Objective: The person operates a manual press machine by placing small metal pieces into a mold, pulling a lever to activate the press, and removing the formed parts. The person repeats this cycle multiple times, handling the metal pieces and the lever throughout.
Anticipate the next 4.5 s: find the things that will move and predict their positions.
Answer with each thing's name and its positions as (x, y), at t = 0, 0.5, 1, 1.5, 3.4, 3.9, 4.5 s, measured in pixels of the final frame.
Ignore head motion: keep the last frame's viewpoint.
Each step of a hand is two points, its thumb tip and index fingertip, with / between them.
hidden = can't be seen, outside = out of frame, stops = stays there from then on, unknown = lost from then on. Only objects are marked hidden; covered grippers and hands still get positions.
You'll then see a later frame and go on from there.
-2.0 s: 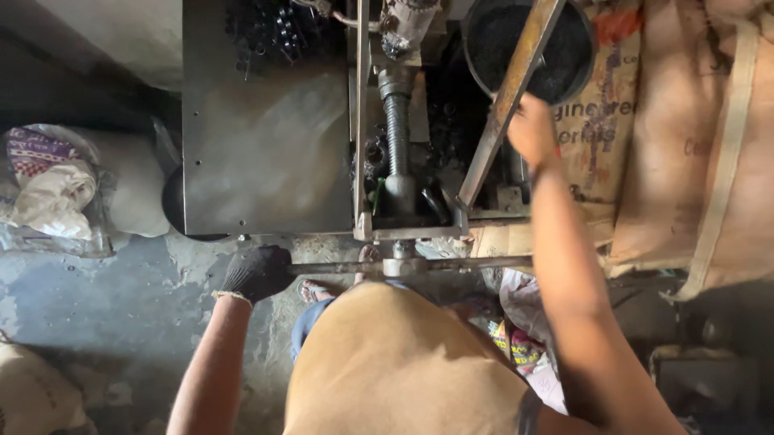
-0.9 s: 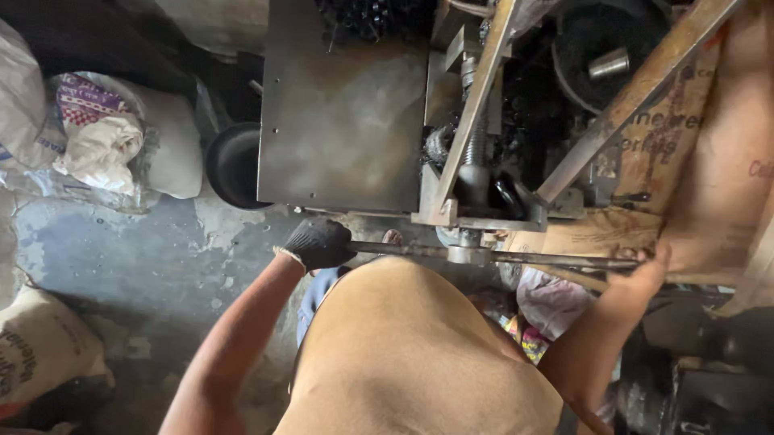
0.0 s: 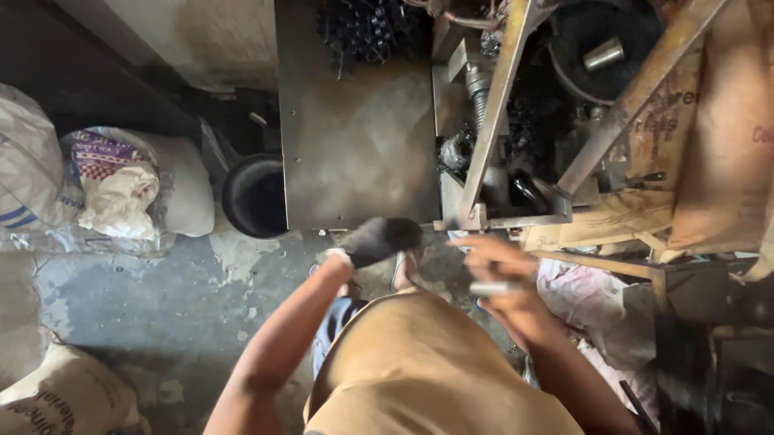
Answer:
long steel clamp handle bar: (484, 272) (467, 260) (552, 263) (569, 265) stops
thick steel mold half with pins: (466, 52) (466, 52) (466, 52) (466, 66) (337, 183) (383, 163) (384, 174)
steel mold plate with round cores: (468, 62) (468, 62) (468, 62) (469, 73) (352, 178) (400, 166) (400, 180)
left hand: (411, 242)/(413, 235) (370, 219)/(374, 210) (391, 189)/(393, 181) (458, 69)/(435, 39) (353, 207)/(317, 149) (400, 186)/(386, 118) (401, 196)/(415, 140)
right hand: (497, 272)/(488, 252) (542, 246)/(539, 241) (771, 233)/(742, 236) (501, 74)/(500, 70) (604, 78)/(606, 87) (519, 180)/(522, 174) (513, 180)/(517, 176)

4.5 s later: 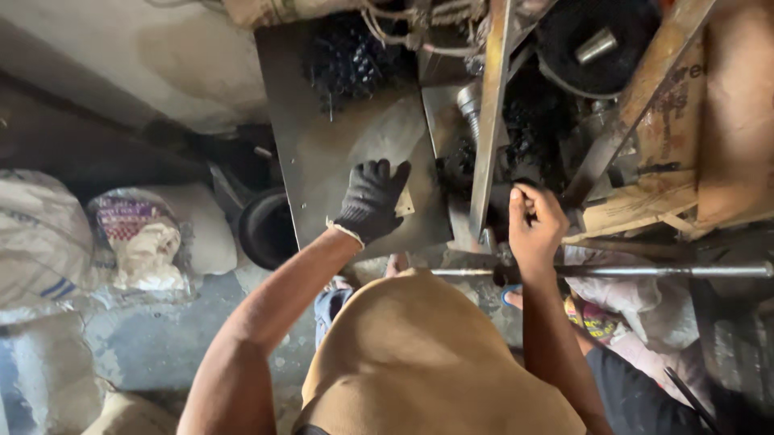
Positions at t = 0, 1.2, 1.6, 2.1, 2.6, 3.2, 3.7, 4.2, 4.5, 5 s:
long steel clamp handle bar: (593, 272) (593, 272) (593, 272) (593, 272) (593, 272) (593, 272) (593, 272) (593, 272) (593, 272) (554, 266)
thick steel mold half with pins: (382, 193) (342, 221) (341, 220) (338, 212) (363, 203) (428, 85) (445, 69) (451, 62) (466, 65) (457, 57)
steel mold plate with round cores: (399, 199) (385, 191) (381, 191) (371, 204) (376, 211) (440, 92) (448, 78) (453, 72) (469, 75) (457, 67)
left hand: (402, 218)/(407, 160) (357, 256)/(309, 197) (358, 252)/(311, 196) (356, 244)/(316, 188) (376, 224)/(346, 194) (437, 107)/(413, 85) (440, 87)/(425, 59) (454, 83)/(440, 86) (449, 96)/(440, 74) (341, 236)/(337, 214)
right hand: (517, 189)/(520, 184) (411, 64)/(412, 70) (403, 184)/(388, 150) (390, 229)/(363, 179) (390, 237)/(399, 189) (531, 187)/(538, 178) (523, 193)/(528, 189) (522, 200)/(526, 201) (538, 204)/(543, 194) (581, 275)/(614, 261)

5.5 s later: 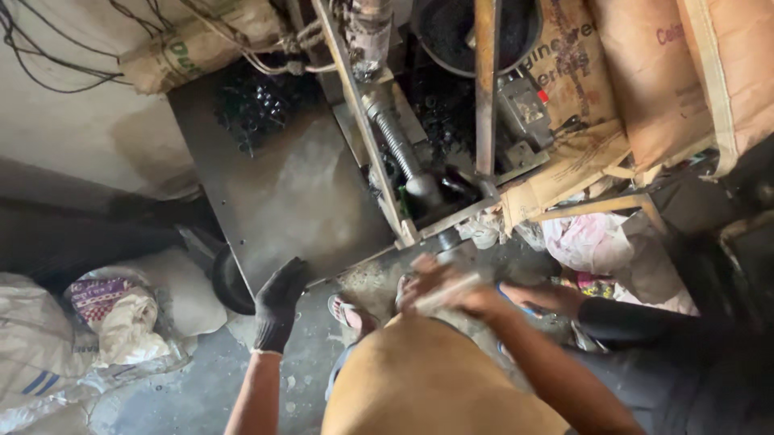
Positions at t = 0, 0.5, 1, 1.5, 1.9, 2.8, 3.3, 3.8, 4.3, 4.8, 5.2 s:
long steel clamp handle bar: (445, 288) (521, 237) (494, 247) (459, 251) (452, 243) (463, 238) (467, 238) stops
black-handled switch lever: (571, 126) (571, 126) (571, 126) (571, 126) (571, 126) (538, 77) (535, 80) (539, 80) (539, 76) stops
left hand: (302, 279)/(300, 264) (408, 296)/(407, 262) (388, 306)/(380, 304) (353, 308)/(335, 310) (392, 281)/(380, 284) (399, 278)/(393, 280) (414, 273)/(399, 281) stops
right hand: (435, 284)/(421, 275) (639, 163)/(651, 164) (617, 168)/(617, 165) (591, 165)/(578, 162) (586, 159)/(569, 157) (523, 84)/(521, 78) (521, 79)/(518, 76) (523, 82)/(520, 77) (525, 79)/(522, 73) stops

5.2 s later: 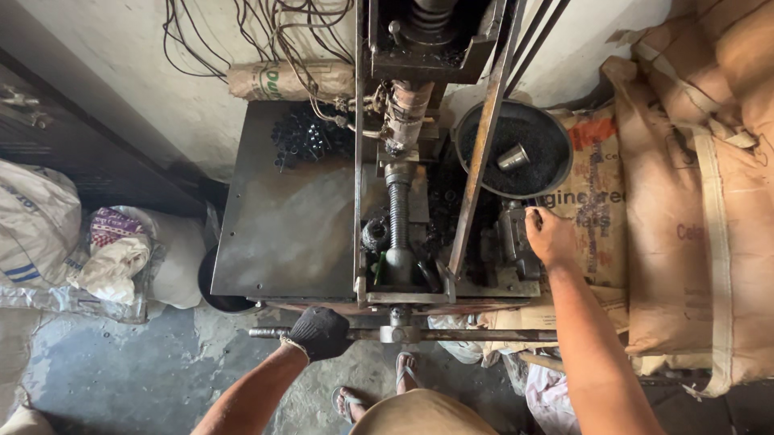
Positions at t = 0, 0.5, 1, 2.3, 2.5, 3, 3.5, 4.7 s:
long steel clamp handle bar: (417, 335) (422, 331) (419, 336) (422, 318) (429, 325) (428, 337) (431, 329) (327, 328)
black-handled switch lever: (535, 215) (537, 215) (545, 206) (554, 265) (552, 263) (545, 259) (538, 254) (538, 254)
left hand: (351, 338)/(337, 338) (352, 340)/(339, 338) (350, 337)/(340, 335) (303, 324)/(291, 321) (300, 323)/(292, 322) (297, 327)/(292, 321) (300, 323)/(292, 317) (289, 282)/(297, 275)
right hand: (529, 211)/(530, 207) (533, 209)/(530, 205) (553, 204)/(548, 195) (550, 253)/(553, 238) (512, 203)/(511, 195) (428, 132)/(431, 123) (579, 192)/(587, 187) (303, 317)/(302, 310)

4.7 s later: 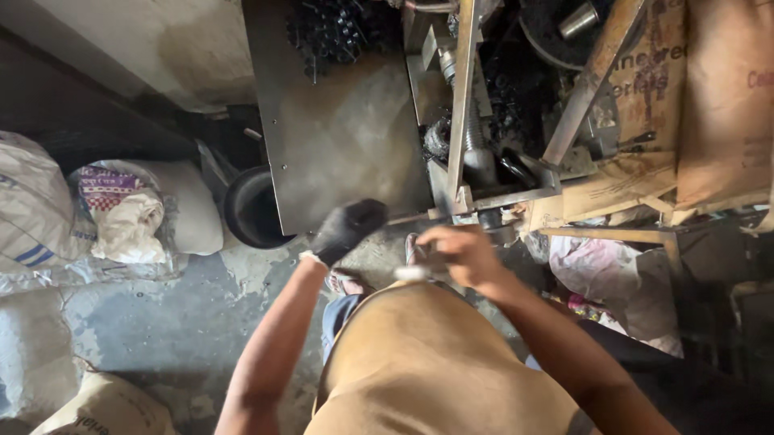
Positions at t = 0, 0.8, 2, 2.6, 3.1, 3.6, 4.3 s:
long steel clamp handle bar: (429, 260) (553, 231) (568, 245) stops
thick steel mold half with pins: (440, 41) (440, 41) (436, 57) (343, 169) (360, 157) (373, 163) (349, 183)
steel mold plate with round cores: (443, 50) (443, 50) (440, 63) (360, 166) (364, 180) (389, 168) (376, 167)
left hand: (380, 222)/(383, 213) (360, 223)/(363, 216) (427, 54)/(404, 35) (360, 191)/(328, 152) (368, 162)/(357, 135) (396, 187)/(397, 126) (363, 204)/(342, 148)
right hand: (435, 258)/(425, 251) (706, 187)/(693, 182) (494, 50)/(491, 51) (495, 160)/(500, 154) (498, 165)/(501, 162) (499, 159)/(502, 156) (494, 172)/(496, 168)

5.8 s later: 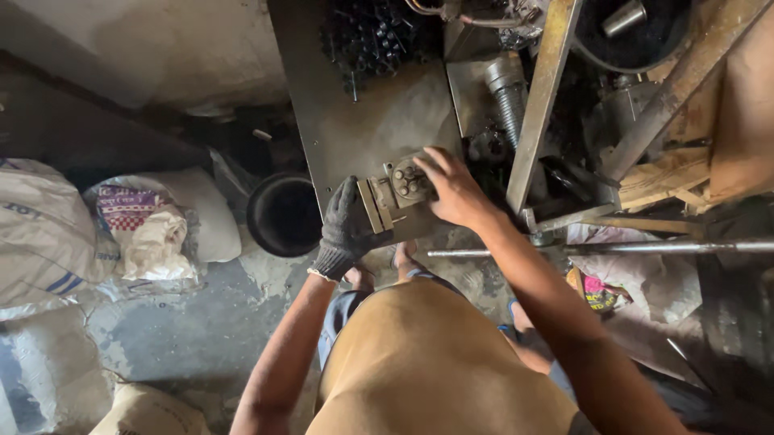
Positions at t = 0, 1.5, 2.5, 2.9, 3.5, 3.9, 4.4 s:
long steel clamp handle bar: (605, 249) (605, 249) (605, 249) (605, 249) (621, 245) (477, 265) (577, 243)
thick steel mold half with pins: (375, 204) (395, 182) (471, 62) (479, 60) (508, 49) stops
steel mold plate with round cores: (410, 181) (406, 188) (471, 73) (478, 71) (508, 60) stops
left hand: (390, 234)/(350, 178) (403, 200)/(377, 176) (456, 83)/(439, 66) (471, 83)/(458, 77) (440, 128)/(437, 109) (373, 223)/(372, 206) (375, 235)/(378, 219)
right hand: (436, 193)/(422, 159) (482, 213)/(483, 178) (547, 179)/(555, 168) (551, 190)/(554, 183) (656, 237)/(670, 220) (565, 245)/(603, 227) (590, 269)/(576, 261)

